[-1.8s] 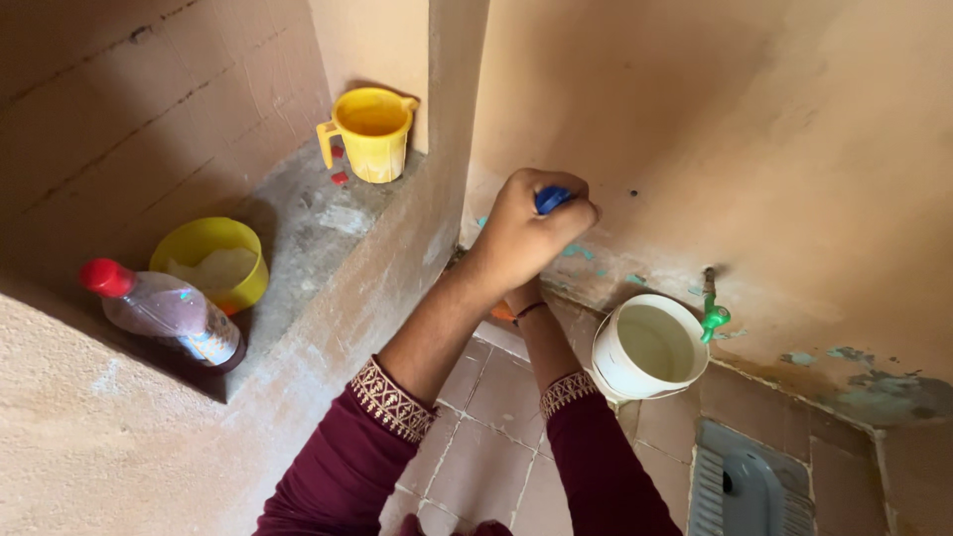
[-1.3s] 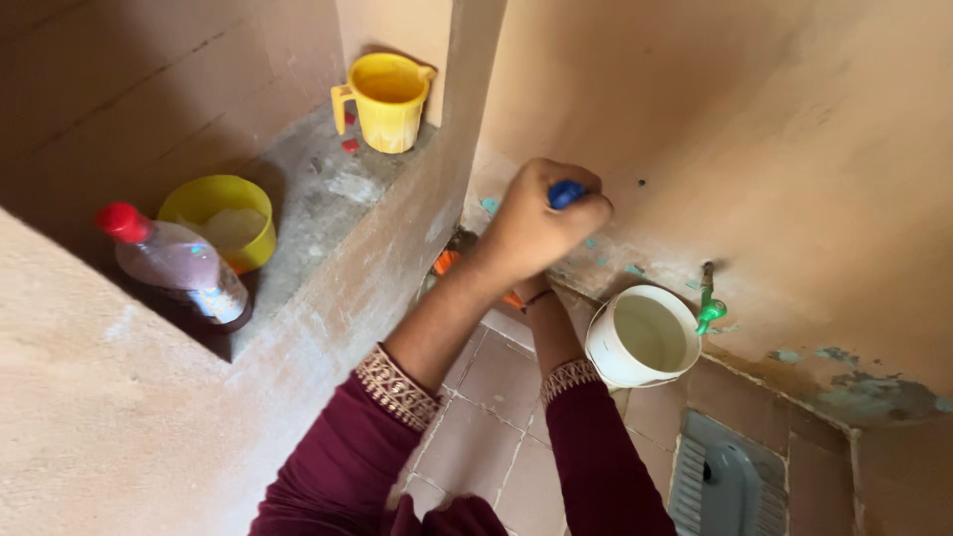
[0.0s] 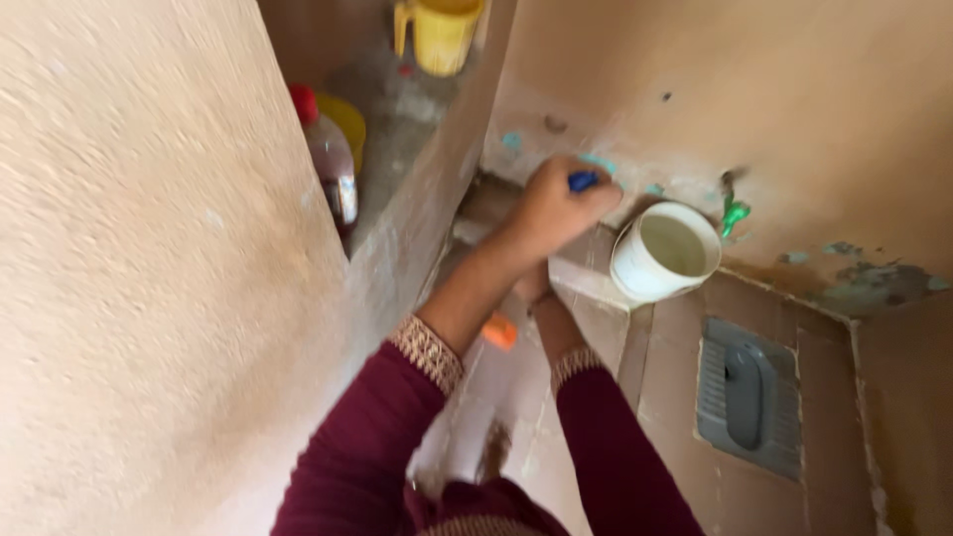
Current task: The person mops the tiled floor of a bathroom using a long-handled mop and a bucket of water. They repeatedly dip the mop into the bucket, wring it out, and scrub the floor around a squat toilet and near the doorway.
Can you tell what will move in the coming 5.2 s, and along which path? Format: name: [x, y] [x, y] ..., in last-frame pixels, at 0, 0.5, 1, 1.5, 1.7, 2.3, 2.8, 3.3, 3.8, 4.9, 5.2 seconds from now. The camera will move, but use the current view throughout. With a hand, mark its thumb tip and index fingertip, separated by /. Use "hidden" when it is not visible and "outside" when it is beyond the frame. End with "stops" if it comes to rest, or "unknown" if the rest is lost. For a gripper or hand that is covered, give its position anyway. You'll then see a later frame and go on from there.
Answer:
blue-handled mop with orange head: [539, 253] [517, 207] [526, 204] [635, 200] [539, 223] [545, 181] [532, 174] [544, 173] [557, 173] [674, 194] [645, 157]
left hand: [608, 192]/[594, 205] [594, 187]/[590, 186] [691, 170]/[676, 167] [670, 207]/[668, 205] [682, 228]/[671, 223] [739, 210]/[711, 204] [604, 186]/[588, 186] [647, 41]/[640, 54] [621, 186]/[612, 182] [832, 154]/[792, 167] [742, 113]/[725, 125]
right hand: [503, 249]/[502, 233] [553, 194]/[540, 193] [560, 176]/[554, 170] [592, 207]/[583, 194] [565, 210]/[552, 200] [579, 170]/[571, 166] [581, 178]/[570, 185] [521, 138]/[531, 128] [582, 190]/[571, 178] [645, 184]/[657, 168] [602, 176]/[615, 156]

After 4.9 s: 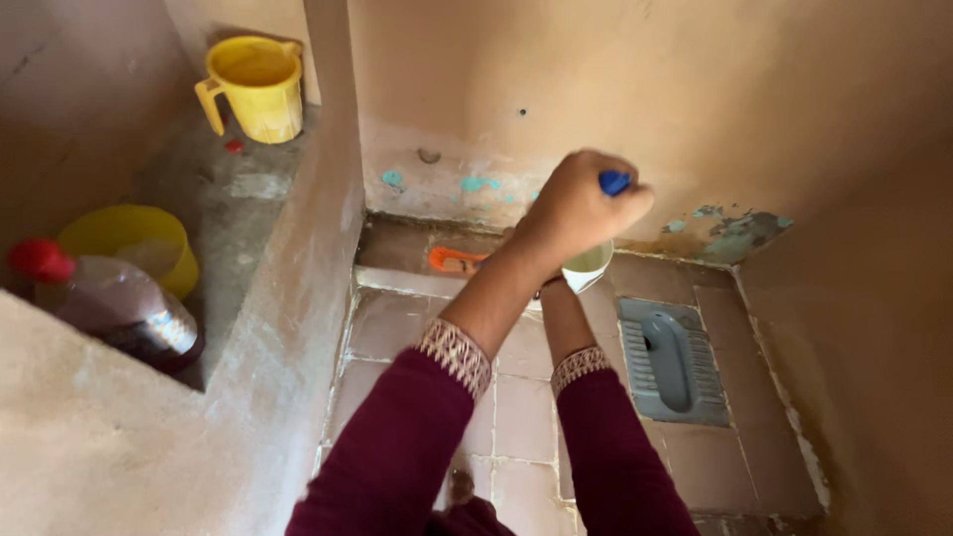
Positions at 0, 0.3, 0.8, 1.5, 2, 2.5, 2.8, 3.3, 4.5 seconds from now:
blue-handled mop with orange head: [533, 231] [497, 199] [473, 222] [526, 219] [393, 265] [411, 255] [443, 247] [434, 283] [559, 273]
left hand: [641, 190]/[614, 205] [556, 162]/[545, 174] [544, 196]/[530, 201] [651, 148]/[617, 163] [419, 173]/[417, 196] [479, 221]/[464, 227] [492, 183]/[486, 190] [404, 246]/[390, 265] [539, 246]/[533, 259]
right hand: [512, 216]/[520, 197] [471, 215]/[479, 193] [506, 207]/[495, 204] [497, 206]/[500, 213] [384, 271]/[390, 276] [396, 249]/[402, 248] [413, 245]/[423, 242] [430, 287]/[436, 281] [541, 261]/[550, 278]

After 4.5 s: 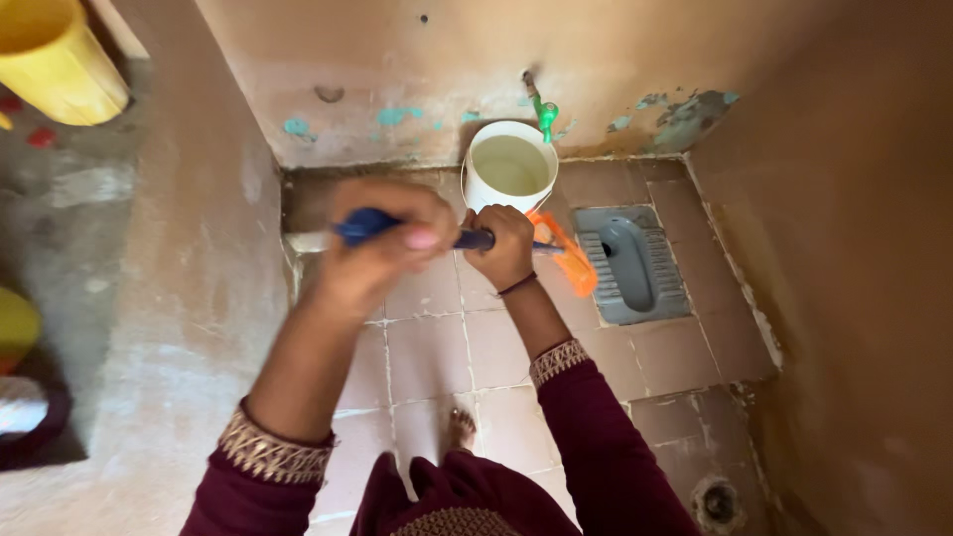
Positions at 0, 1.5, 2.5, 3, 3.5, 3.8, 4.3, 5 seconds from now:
blue-handled mop with orange head: [479, 238] [504, 124] [536, 3] [577, 7] [550, 16] [560, 81] [590, 66] [641, 91]
left hand: [422, 240]/[426, 250] [469, 122]/[455, 113] outside outside outside outside/[524, 3] outside [673, 7]/[662, 16]
right hand: [468, 214]/[481, 232] [499, 151]/[509, 155] [522, 49]/[528, 51] [560, 50]/[562, 56] [541, 63]/[542, 62] [560, 130]/[562, 131] [596, 109]/[592, 115] [617, 117]/[620, 124]

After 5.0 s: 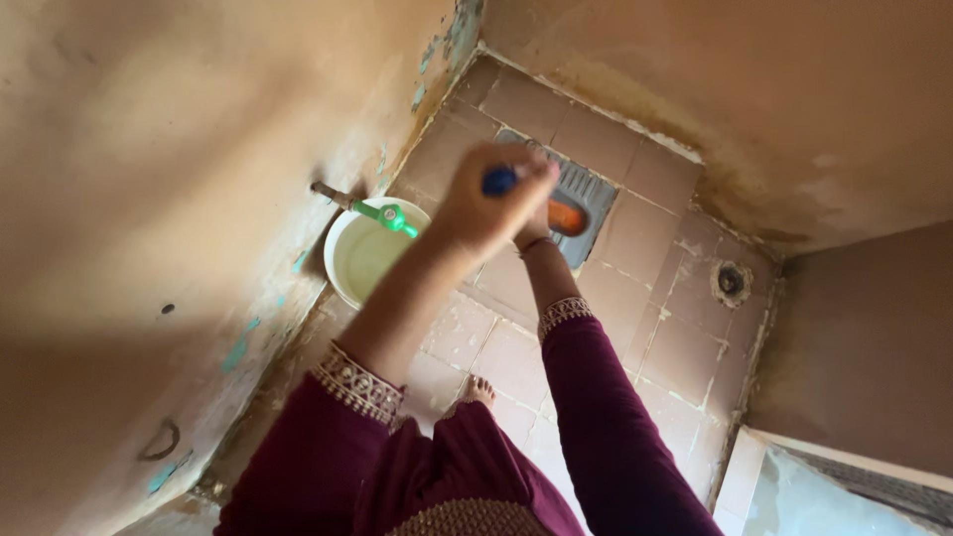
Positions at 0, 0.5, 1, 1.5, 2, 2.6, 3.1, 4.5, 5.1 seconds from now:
blue-handled mop with orange head: [529, 198] [487, 206] [385, 154] [453, 160] [474, 133] [629, 189] [476, 136] [373, 131] [580, 320]
left hand: [550, 168]/[535, 176] [474, 204]/[464, 223] [109, 168]/[224, 213] [423, 199]/[426, 217] [424, 170]/[424, 184] [572, 217]/[565, 229] [472, 153]/[466, 176] outside [507, 254]/[482, 278]
right hand: [487, 189]/[494, 190] [461, 214]/[466, 210] [387, 137]/[401, 146] [431, 170]/[444, 168] [447, 151]/[451, 145] [581, 204]/[592, 206] [446, 148]/[454, 142] [369, 150]/[392, 166] [569, 298]/[571, 307]

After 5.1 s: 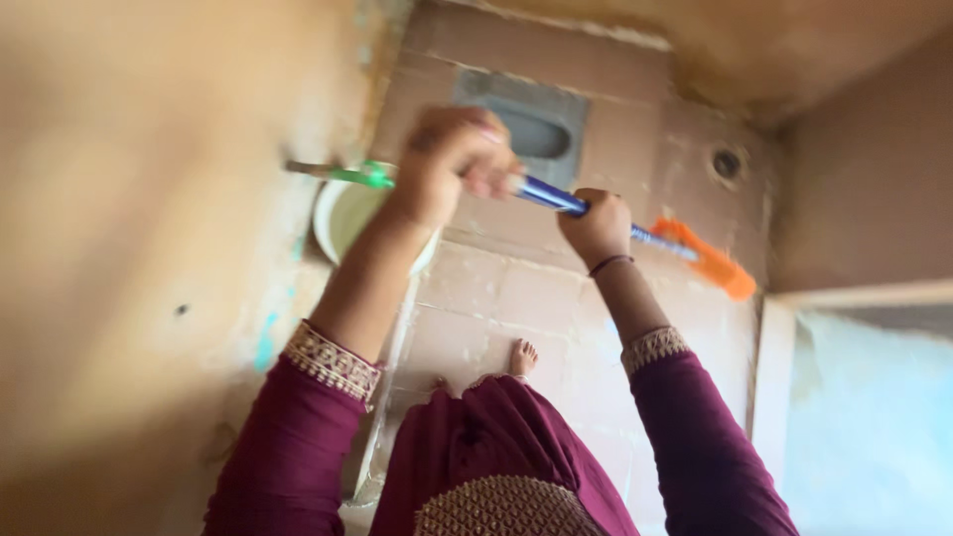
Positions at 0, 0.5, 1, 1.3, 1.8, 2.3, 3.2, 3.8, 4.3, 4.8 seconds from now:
blue-handled mop with orange head: [578, 207] [723, 272] [769, 272] [796, 313] [914, 396] [829, 225] [902, 244] [911, 271] [897, 245] outside
left hand: [483, 139]/[468, 173] [761, 370]/[742, 365] [762, 378]/[745, 316] [750, 416]/[769, 391] [746, 309]/[795, 285] [771, 246]/[827, 222] [773, 268]/[813, 232] [831, 276]/[866, 224] [887, 310]/[901, 268] outside
right hand: [565, 200]/[569, 210] [698, 277]/[705, 276] [749, 337]/[741, 329] [779, 406]/[791, 376] outside [796, 318]/[794, 300] [891, 357]/[891, 326] [925, 407]/[919, 366] [837, 329]/[844, 300] outside

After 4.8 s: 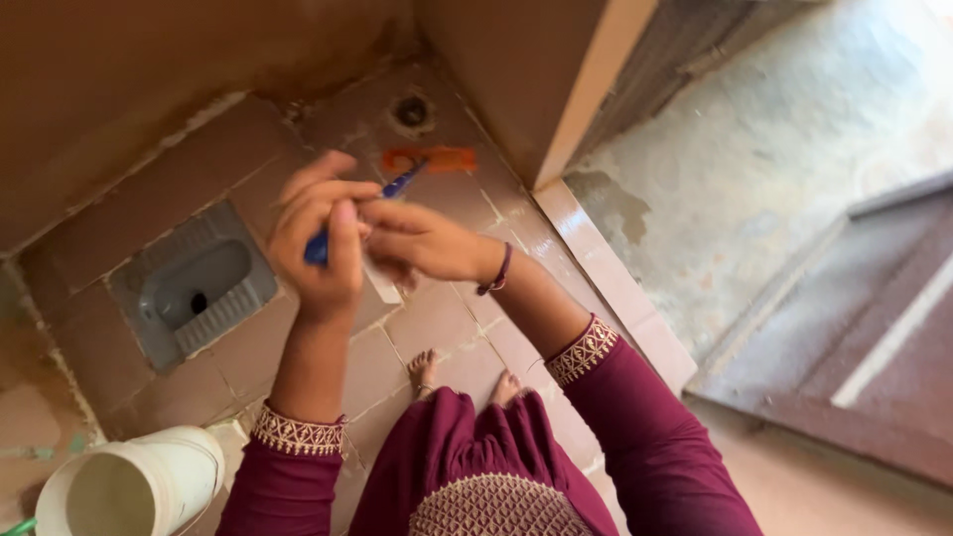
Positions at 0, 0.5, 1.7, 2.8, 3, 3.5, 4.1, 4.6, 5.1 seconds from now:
blue-handled mop with orange head: [392, 188] [374, 183] [519, 208] [539, 211] [594, 242] [600, 282] [542, 242] [565, 282] [538, 230]
left hand: [342, 203]/[359, 215] [359, 196]/[366, 205] [545, 114]/[495, 146] [646, 240]/[619, 229] [700, 291]/[694, 275] [671, 348]/[637, 341] [590, 301]/[588, 295] [595, 358]/[616, 351] [479, 311]/[497, 264]
right hand: [375, 248]/[354, 241] [415, 205]/[380, 168] [490, 217]/[501, 233] [689, 123]/[663, 125] [682, 291]/[699, 289] [713, 429]/[691, 371] [596, 345]/[589, 310] [661, 422]/[638, 382] [597, 339]/[579, 300]

